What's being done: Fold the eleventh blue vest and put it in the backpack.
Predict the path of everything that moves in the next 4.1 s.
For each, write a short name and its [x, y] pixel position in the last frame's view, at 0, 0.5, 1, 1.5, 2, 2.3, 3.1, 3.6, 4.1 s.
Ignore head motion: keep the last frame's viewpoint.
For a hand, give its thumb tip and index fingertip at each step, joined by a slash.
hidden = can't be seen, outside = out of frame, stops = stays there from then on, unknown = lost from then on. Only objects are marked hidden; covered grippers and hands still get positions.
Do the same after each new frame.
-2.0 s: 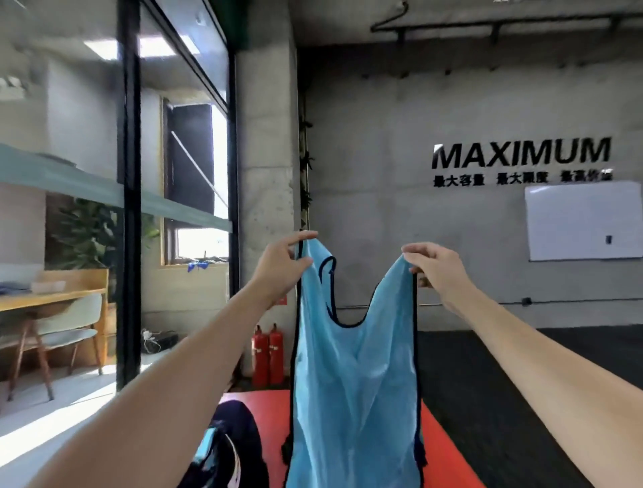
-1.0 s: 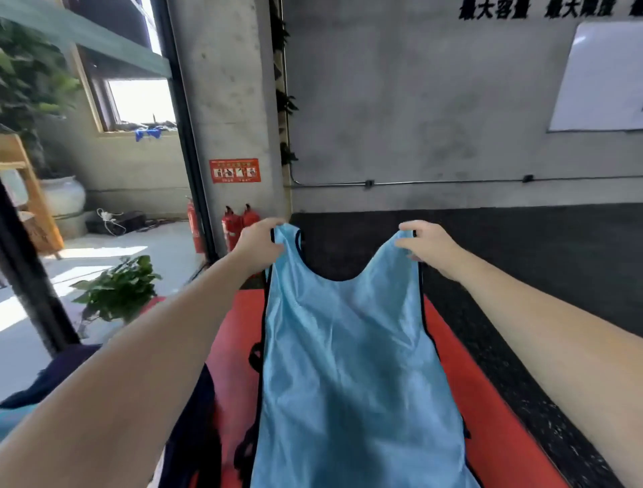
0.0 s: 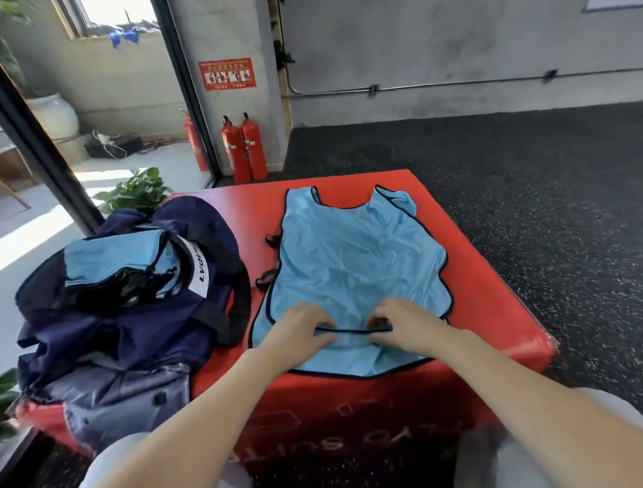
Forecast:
light blue vest with black trim: [352, 277] [353, 278] [356, 274] [354, 277] [351, 283] [350, 286] [350, 287] [368, 221] [403, 109]
left hand: [335, 335]/[334, 325] [321, 307]/[327, 309] [320, 303]/[327, 303] [304, 301]/[312, 298] [263, 309]/[269, 305] [245, 352]/[266, 354] [261, 364]/[272, 360] [224, 169]/[241, 161] outside
right hand: [369, 335]/[366, 326] [357, 319]/[359, 310] [339, 306]/[337, 302] [359, 304]/[351, 299] [433, 315]/[425, 309] [425, 372]/[417, 355] [441, 361]/[429, 356] [500, 191]/[494, 186] unknown

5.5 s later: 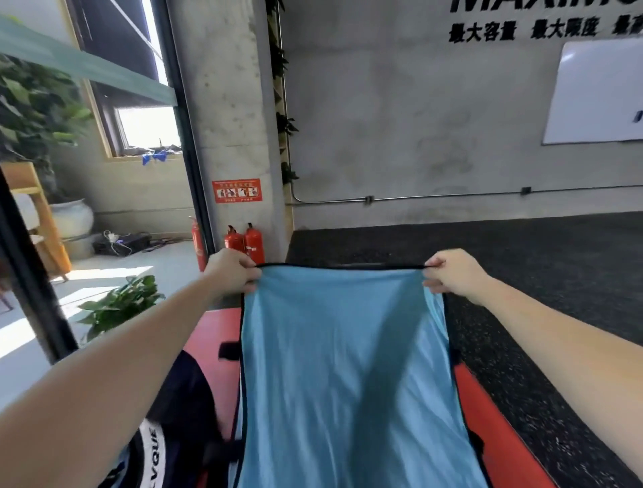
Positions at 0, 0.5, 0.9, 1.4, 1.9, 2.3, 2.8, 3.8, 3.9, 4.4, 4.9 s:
light blue vest with black trim: [347, 387] [337, 190] [341, 421] outside outside outside outside outside outside outside outside
left hand: [259, 276]/[254, 279] [204, 112]/[201, 115] outside/[189, 486] outside [270, 437]/[279, 419] [399, 398]/[403, 390] [419, 382]/[416, 370] [301, 465]/[303, 439] [282, 471]/[286, 440] [270, 481]/[271, 455] [268, 456]/[264, 457]
right hand: [427, 277]/[426, 273] [466, 125]/[466, 121] [500, 460]/[500, 462] outside [460, 420]/[457, 416] [435, 389]/[436, 379] [444, 377]/[429, 373] [423, 458]/[425, 449] [431, 472]/[435, 454] [458, 475]/[458, 460] [466, 473]/[470, 468]

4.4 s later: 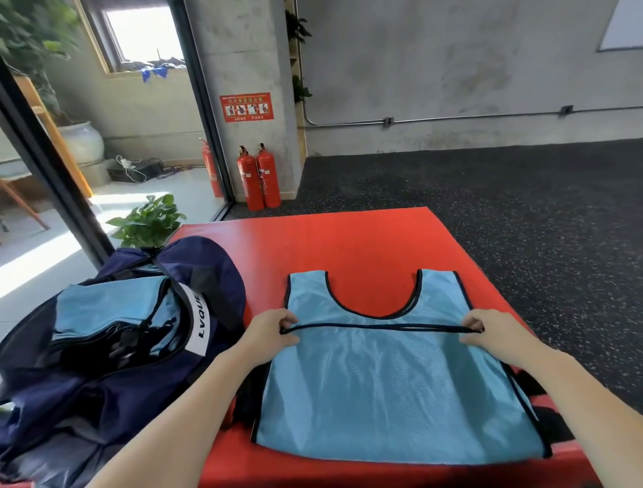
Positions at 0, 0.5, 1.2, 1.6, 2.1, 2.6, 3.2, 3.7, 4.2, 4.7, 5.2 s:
light blue vest with black trim: [387, 374] [387, 375] [381, 354] [381, 367] [375, 354] [380, 347] [385, 350] [379, 353] [401, 341] [405, 342] [404, 308]
left hand: [296, 341]/[296, 324] [294, 322]/[291, 322] [298, 304]/[297, 293] [291, 303]/[289, 305] [287, 293]/[290, 286] [340, 336]/[335, 315] [334, 394]/[315, 351] [369, 407]/[354, 366] [346, 381]/[331, 344] [332, 381]/[306, 376] [330, 300]/[313, 285]
right hand: [458, 341]/[460, 331] [466, 337]/[471, 333] [448, 299]/[451, 294] [459, 302]/[462, 300] [447, 288]/[450, 278] [473, 324]/[490, 333] [532, 381]/[538, 386] [419, 393]/[418, 367] [462, 386]/[477, 354] [462, 408]/[465, 376] [442, 393]/[450, 385]

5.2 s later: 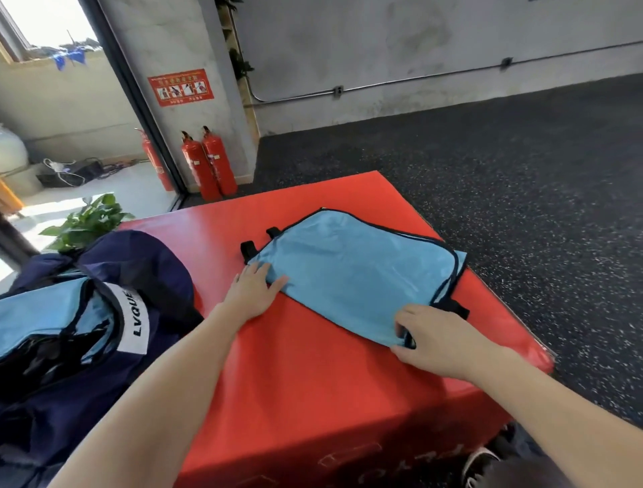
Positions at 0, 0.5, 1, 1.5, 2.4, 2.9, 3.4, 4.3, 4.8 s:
light blue vest with black trim: [354, 272] [341, 283] [303, 321] [315, 338] [338, 383] [325, 343] [324, 342] [329, 340] [337, 338]
left hand: [283, 276]/[266, 264] [265, 329]/[270, 307] [236, 405]/[240, 384] [253, 461]/[253, 410] [244, 374]/[242, 380] [247, 303]/[242, 307] [253, 302]/[235, 289] [252, 293]/[259, 287] [282, 300]/[270, 302]
right hand: [392, 345]/[400, 337] [330, 366]/[340, 363] [329, 375]/[337, 370] [407, 420]/[396, 390] [412, 341]/[414, 349] [367, 276]/[368, 283] [318, 280]/[324, 281] [333, 297]/[319, 273] [362, 284]/[360, 286]

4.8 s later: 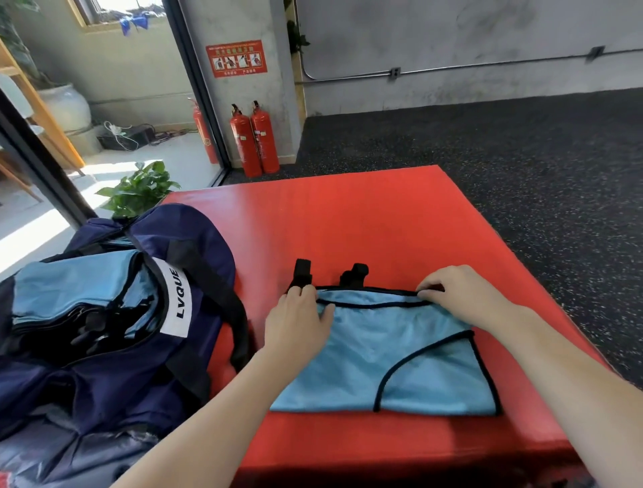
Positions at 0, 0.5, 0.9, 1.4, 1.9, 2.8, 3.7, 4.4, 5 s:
light blue vest with black trim: [384, 350] [374, 335] [381, 333] [379, 358] [393, 385] [384, 348] [376, 343] [360, 304] [351, 304]
left hand: [329, 299]/[314, 298] [425, 299]/[404, 273] [388, 339]/[376, 307] [348, 472]/[351, 431] [341, 443]/[339, 442] [336, 347]/[327, 318] [324, 325]/[340, 323] [366, 369]/[355, 352] [346, 334]/[344, 339]
right hand: [419, 294]/[415, 295] [436, 372]/[450, 370] [440, 381]/[439, 359] [443, 473]/[425, 413] [475, 458]/[478, 454] [405, 309]/[418, 314] [373, 370]/[394, 373] [392, 356]/[390, 341] [397, 347]/[396, 338]

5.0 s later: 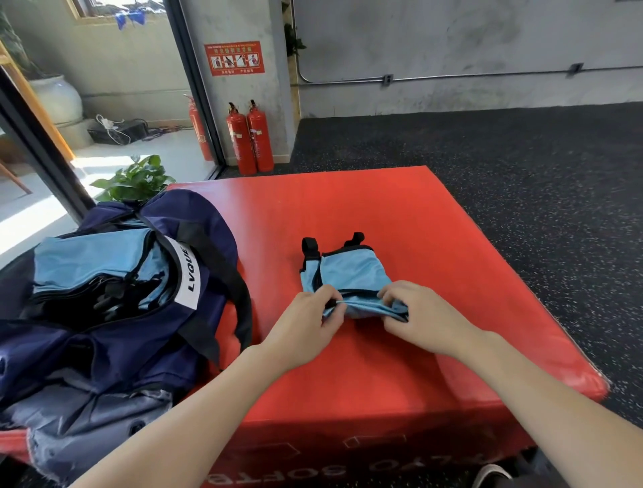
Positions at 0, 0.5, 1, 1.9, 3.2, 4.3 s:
light blue vest with black trim: [347, 282] [360, 326] [363, 326] [352, 339] [86, 240] hidden
navy blue backpack: [111, 327] [111, 327] [111, 327] [111, 327] [111, 327] [66, 294]
left hand: [342, 306]/[340, 311] [324, 297]/[324, 304] [345, 310]/[356, 311] [336, 318]/[348, 302] [63, 258]/[55, 238] outside
right hand: [387, 320]/[386, 313] [371, 298]/[381, 297] [371, 289]/[385, 292] [352, 333]/[350, 316] [127, 243]/[124, 239] [119, 151]/[155, 149]

